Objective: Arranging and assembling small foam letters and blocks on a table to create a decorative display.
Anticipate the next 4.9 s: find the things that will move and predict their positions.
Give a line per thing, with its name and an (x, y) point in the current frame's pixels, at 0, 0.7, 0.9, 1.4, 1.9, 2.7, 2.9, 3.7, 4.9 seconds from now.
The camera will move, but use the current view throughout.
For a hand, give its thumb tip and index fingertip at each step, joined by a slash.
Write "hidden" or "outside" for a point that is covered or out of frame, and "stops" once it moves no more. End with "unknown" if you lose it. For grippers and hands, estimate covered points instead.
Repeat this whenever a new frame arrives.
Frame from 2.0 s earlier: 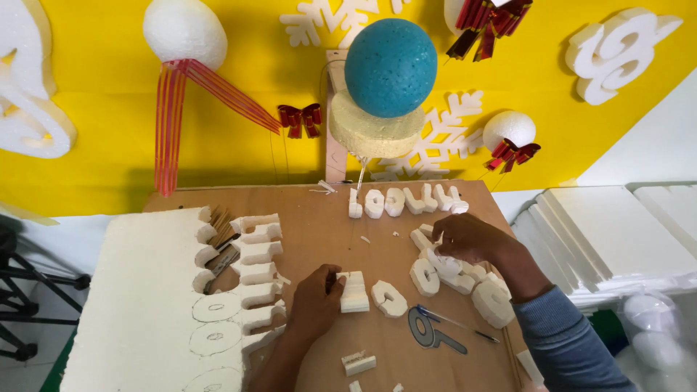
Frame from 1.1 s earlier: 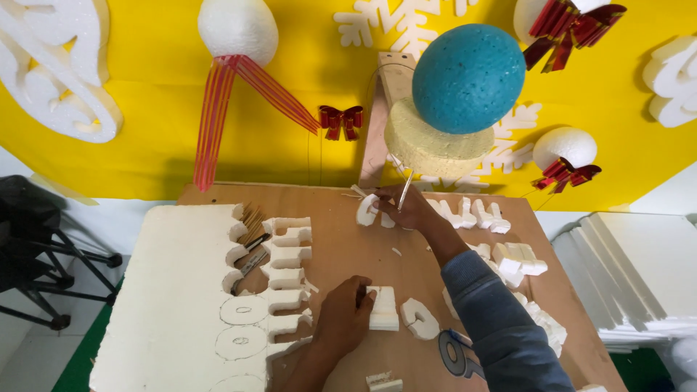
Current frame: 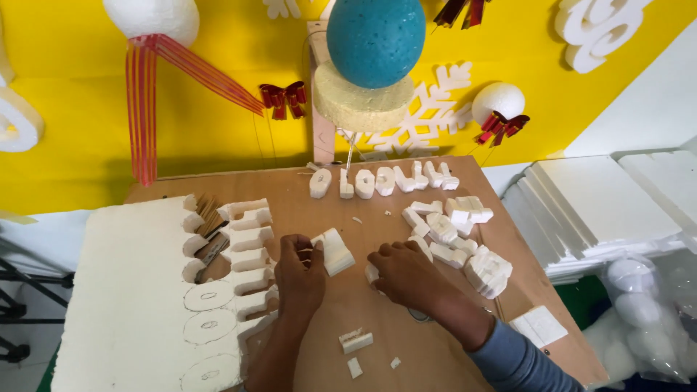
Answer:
notched white foam block: (334, 252) (342, 260) (347, 262) stops
wide white foam letter O: (372, 272) (484, 175) (479, 173) (469, 170) stops
white foam letter L: (480, 210) (480, 210) (480, 210) (480, 210) (481, 203) (493, 213) (493, 211) (492, 201) (492, 201)
left hand: (316, 244)/(307, 241) (327, 250)/(323, 249) (332, 251)/(328, 252) stops
right hand: (377, 283)/(371, 261) (481, 173)/(482, 156) (473, 165)/(476, 153) (478, 167)/(478, 155) (486, 216)/(479, 207) (483, 221)/(474, 207) (480, 216)/(471, 205) (466, 214)/(458, 207) (403, 268)/(398, 253)

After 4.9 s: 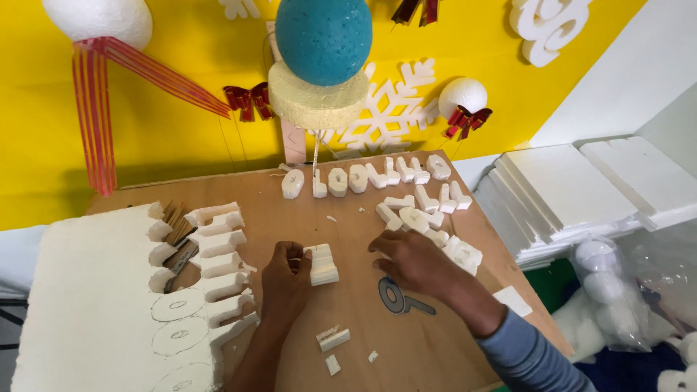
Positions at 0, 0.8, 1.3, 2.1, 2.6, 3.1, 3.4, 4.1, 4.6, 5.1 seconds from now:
notched white foam block: (321, 265) (318, 258) (321, 256) (321, 239) (321, 238) (322, 239) (320, 238) stops
left hand: (308, 253)/(303, 254) (303, 250)/(297, 252) (305, 250)/(300, 252) (314, 254)/(310, 239) (318, 256)/(309, 240) (318, 257)/(311, 243) (319, 257)/(309, 240) stops
right hand: (375, 264)/(370, 249) (345, 246)/(345, 243) (334, 275)/(330, 248) (337, 260)/(335, 238) stops

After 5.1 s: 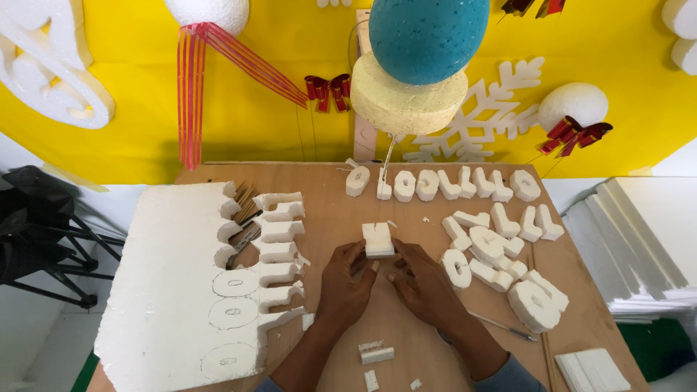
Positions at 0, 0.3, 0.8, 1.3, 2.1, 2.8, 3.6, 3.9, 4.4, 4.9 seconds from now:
left hand: (374, 265)/(364, 239) (377, 265)/(365, 237) (379, 268)/(366, 237) (379, 269)/(363, 239) (381, 271)/(362, 237) (379, 266)/(361, 237) (381, 270)/(364, 241) (383, 271)/(364, 240) stops

